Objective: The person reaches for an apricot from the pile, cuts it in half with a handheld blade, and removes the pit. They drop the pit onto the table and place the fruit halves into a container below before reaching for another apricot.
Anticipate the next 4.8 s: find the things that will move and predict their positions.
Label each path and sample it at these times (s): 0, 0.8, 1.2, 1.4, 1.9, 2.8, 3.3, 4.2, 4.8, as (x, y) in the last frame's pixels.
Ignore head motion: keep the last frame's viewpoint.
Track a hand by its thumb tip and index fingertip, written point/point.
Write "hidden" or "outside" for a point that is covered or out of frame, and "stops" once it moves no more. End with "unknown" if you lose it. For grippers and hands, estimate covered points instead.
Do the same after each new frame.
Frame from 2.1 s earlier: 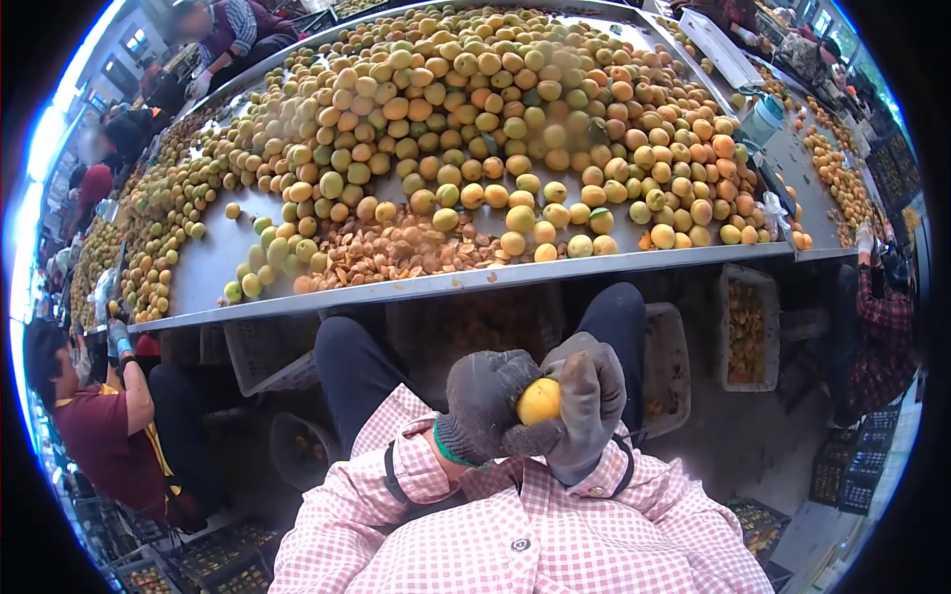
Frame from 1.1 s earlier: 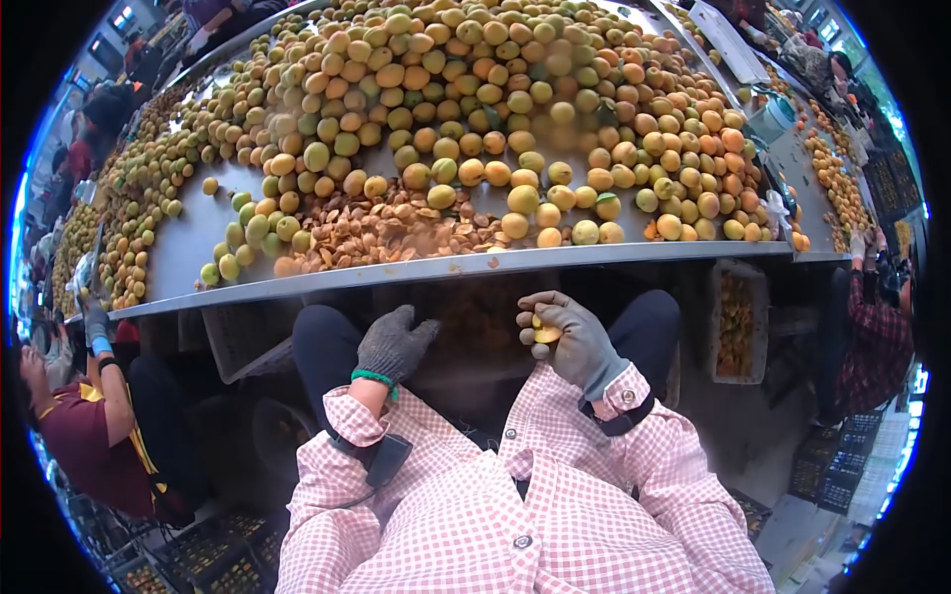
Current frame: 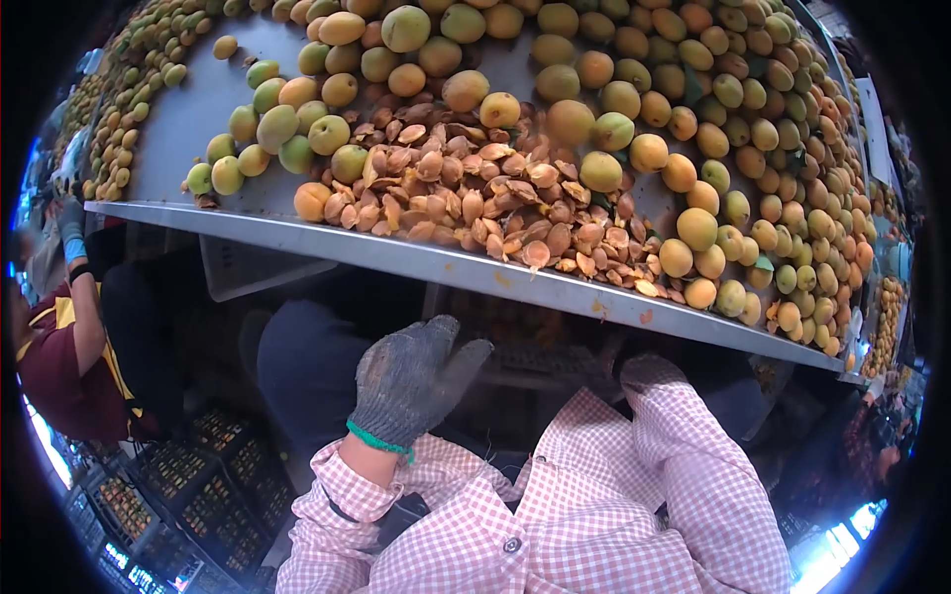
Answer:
red-handled curved knife: hidden (449, 365) (417, 352) (420, 351) (438, 349) (597, 478) (575, 556) (566, 538) (597, 567)
yellow-orange apricot: hidden hidden hidden hidden hidden (629, 492) (619, 506) (589, 526) (585, 537)
left hand: (482, 352)/(448, 344) (454, 386)/(431, 363) (442, 358)/(430, 346) (447, 359)/(432, 356) (472, 364)/(462, 341) (612, 510)/(634, 449) (609, 577)/(642, 514) (575, 528)/(654, 508) (588, 571)/(635, 554)
right hand: (557, 283)/(556, 264) (460, 373)/(438, 361) (416, 272)/(403, 272) (458, 274)/(444, 272) (480, 324)/(467, 321) (623, 506)/(641, 465) (654, 492)/(622, 485) (569, 535)/(566, 517) (573, 551)/(571, 524)

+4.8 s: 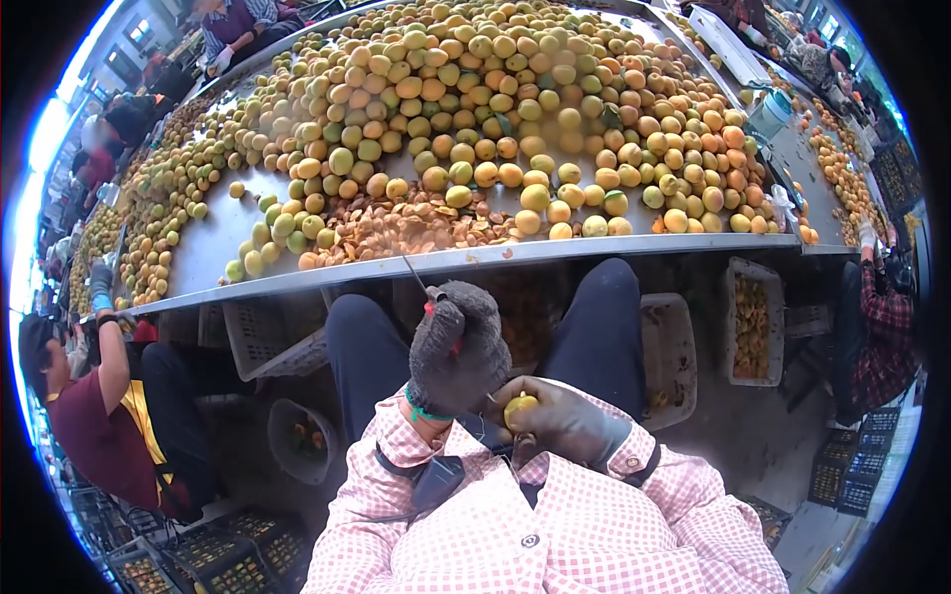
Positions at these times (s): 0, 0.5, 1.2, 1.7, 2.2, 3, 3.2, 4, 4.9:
red-handled curved knife: (431, 303) (452, 316) (422, 348) (415, 362) (429, 353) (420, 337) (401, 347) (427, 359) (446, 315)
left hand: (427, 308)/(469, 305) (443, 294)/(479, 266) (444, 362)/(463, 339) (423, 394)/(448, 350) (443, 359)/(481, 382) (428, 347)/(454, 339) (428, 338)/(447, 372) (438, 371)/(465, 390) (458, 324)/(484, 317)
right hand: (509, 423)/(503, 404) (503, 404)/(505, 389) (518, 423)/(500, 395) (518, 430)/(496, 400) (510, 431)/(497, 397) (527, 432)/(508, 398) (525, 433)/(506, 397) stops

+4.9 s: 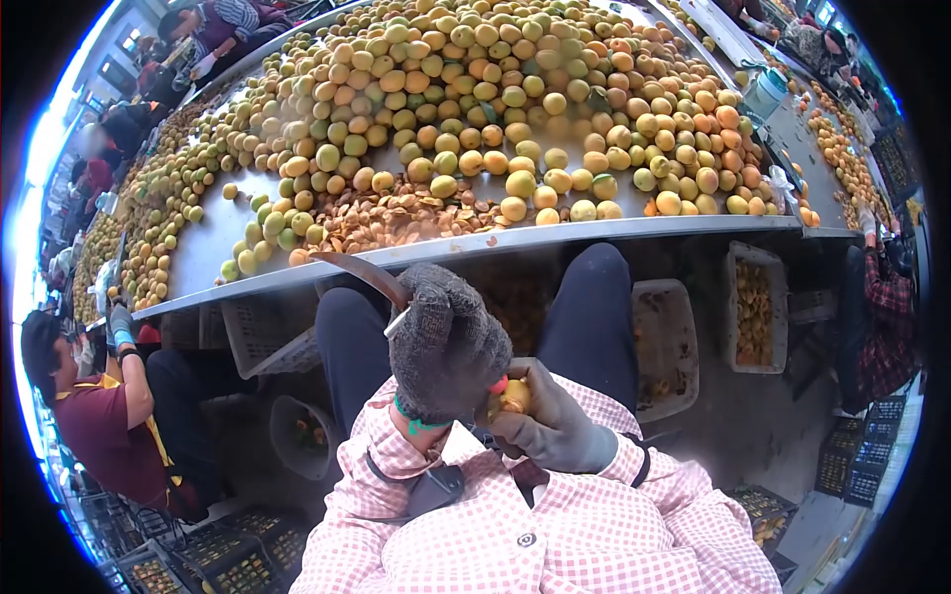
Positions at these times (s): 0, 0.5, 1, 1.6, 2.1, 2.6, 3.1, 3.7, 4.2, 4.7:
red-handled curved knife: (404, 301) (439, 303) (431, 264) (288, 217) (349, 270) (377, 285) (409, 290) (476, 298) (496, 333) (511, 342)
yellow-orange apricot: (513, 396) (517, 416) (519, 363) (424, 218) (485, 291) hidden hidden hidden hidden hidden
yellow apricot: (520, 184) (520, 184) (520, 184) (520, 184) (520, 184) (507, 177) (488, 235) (527, 292) (531, 336) (544, 335)
left hand: (416, 311)/(444, 303) (455, 324)/(475, 322) (453, 243)/(477, 250) (277, 200)/(301, 184) (349, 248)/(366, 253) (391, 262)/(403, 267) (424, 273)/(425, 277) (491, 322)/(496, 313) (506, 361)/(500, 321) (517, 369)/(514, 331)
right hand: (494, 423)/(489, 379) (486, 442)/(484, 396) (487, 375)/(493, 355) (416, 186)/(409, 214) (485, 295)/(490, 282) (510, 184)/(517, 164) (486, 223)/(477, 201) (522, 289)/(512, 281) (509, 362)/(503, 308) (530, 359)/(522, 309)

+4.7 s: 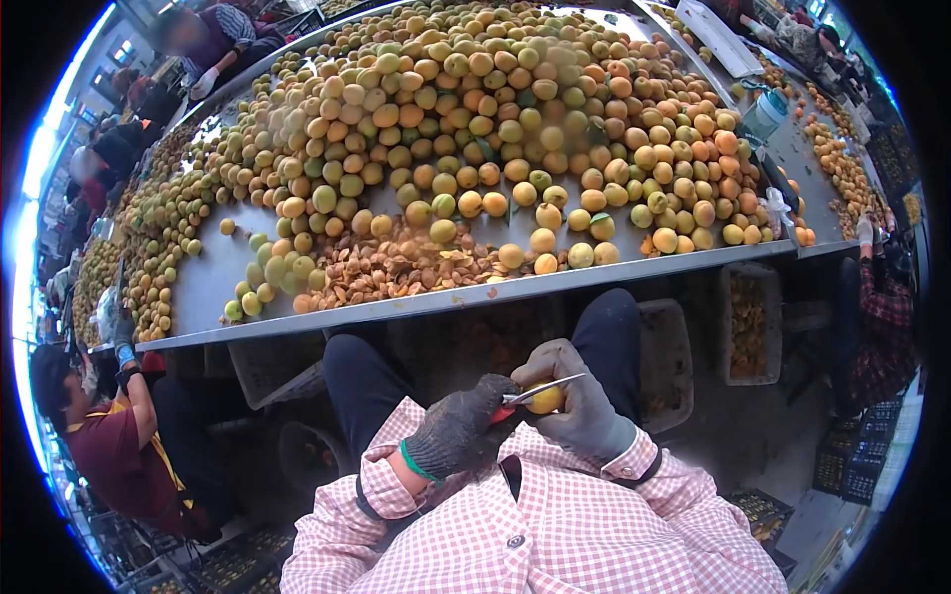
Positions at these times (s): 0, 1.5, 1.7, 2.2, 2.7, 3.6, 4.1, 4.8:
red-handled curved knife: (513, 402) (521, 398) (524, 408) (524, 410) (528, 389) (534, 355) (530, 372) (539, 387)
yellow apricot: (542, 396) (594, 384) (592, 394) (593, 395) (586, 372) (600, 335) (599, 355) (606, 376)
left hand: (519, 425)/(515, 392) (539, 420)/(532, 390) (542, 428)/(537, 400) (534, 426)/(534, 399) (540, 402)/(534, 376) (541, 381)/(537, 352) (549, 396)/(541, 374) (545, 403)/(542, 381)
right hand: (530, 416)/(523, 380) (569, 416)/(583, 366) (563, 428)/(581, 381) (562, 428)/(579, 379) (554, 405)/(574, 350) (597, 337)/(587, 304) (573, 387)/(591, 323) (571, 401)/(595, 356)

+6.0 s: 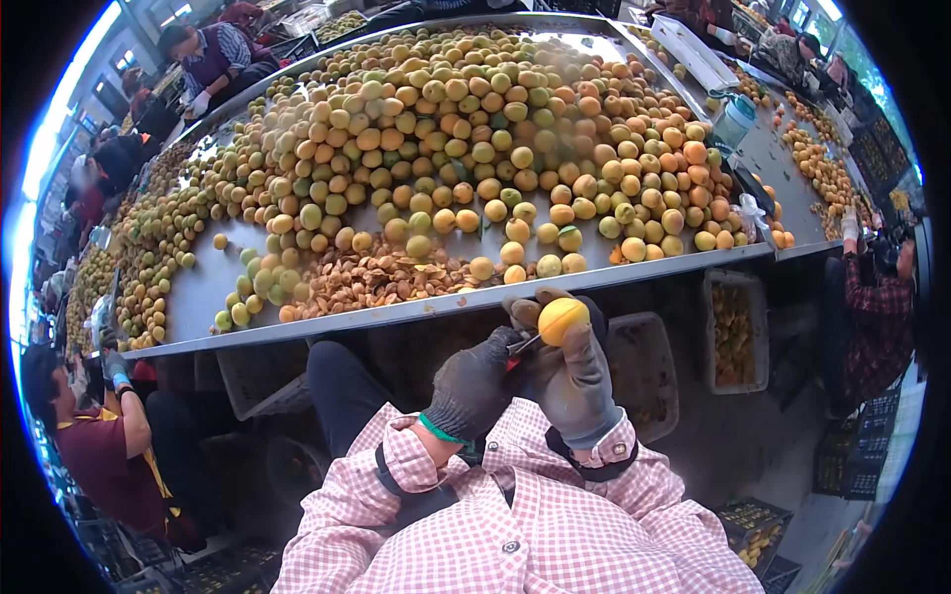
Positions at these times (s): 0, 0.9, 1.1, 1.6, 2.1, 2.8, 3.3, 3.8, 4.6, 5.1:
red-handled curved knife: (516, 350) (483, 336) (508, 359) (484, 349) (510, 350) (485, 344) (417, 312) (403, 314) (403, 298) (411, 306)
yellow apricot: (563, 321) (549, 351) (535, 369) (518, 392) (520, 359) (504, 350) (499, 348) (509, 336) (473, 405) (481, 412)
left hand: (524, 366)/(521, 343) (516, 374)/(496, 325) (539, 400)/(520, 322) (535, 388)/(538, 340) (540, 384)/(538, 319) (534, 390)/(521, 315) (430, 324)/(468, 313) (428, 316)/(447, 321) (417, 292)/(449, 274) (416, 297)/(458, 278)
right hand: (592, 322)/(546, 290) (566, 307)/(539, 329) (551, 320)/(523, 338) (546, 355)/(523, 362) (505, 352)/(520, 327) (535, 303)/(509, 320) (502, 306)/(490, 323) (504, 330)/(510, 319) (471, 378)/(456, 386) (474, 384)/(456, 390)

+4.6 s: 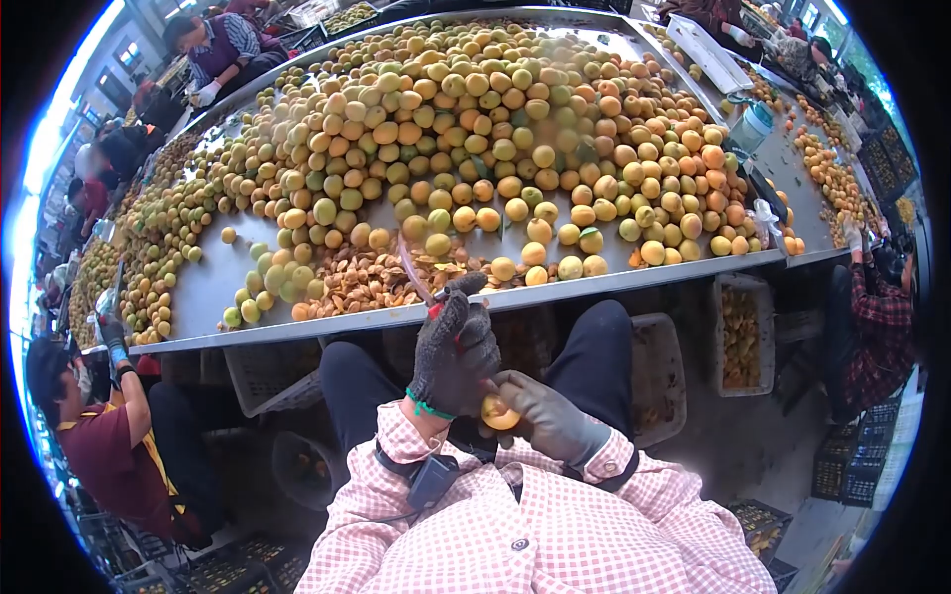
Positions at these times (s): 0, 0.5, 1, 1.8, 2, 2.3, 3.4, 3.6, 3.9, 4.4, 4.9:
red-handled curved knife: (432, 303) (443, 313) (412, 312) (405, 324) (418, 332) (382, 323) (493, 363) (471, 344) (446, 320) (420, 305) (319, 304)
yellow apricot: (501, 411) (509, 418) (514, 396) (512, 391) (513, 391) (508, 384) hidden hidden hidden (498, 413) (440, 282)
left hand: (448, 297)/(479, 279) (450, 304)/(492, 284) (435, 301)/(471, 305) (428, 309)/(457, 316) (457, 321)/(466, 321) (403, 304)/(434, 312) (541, 382)/(541, 383) (531, 364)/(537, 364) (496, 318)/(502, 325) (450, 290)/(463, 309) (310, 280)/(324, 294)
right hand: (500, 384)/(483, 391) (503, 391)/(483, 395) (500, 401)/(500, 375) (495, 397)/(495, 383) (494, 386)/(500, 367) (489, 392)/(485, 372) (487, 440)/(471, 416) (481, 433)/(479, 398) (488, 415)/(488, 393) (487, 393)/(480, 397) (435, 247)/(428, 269)

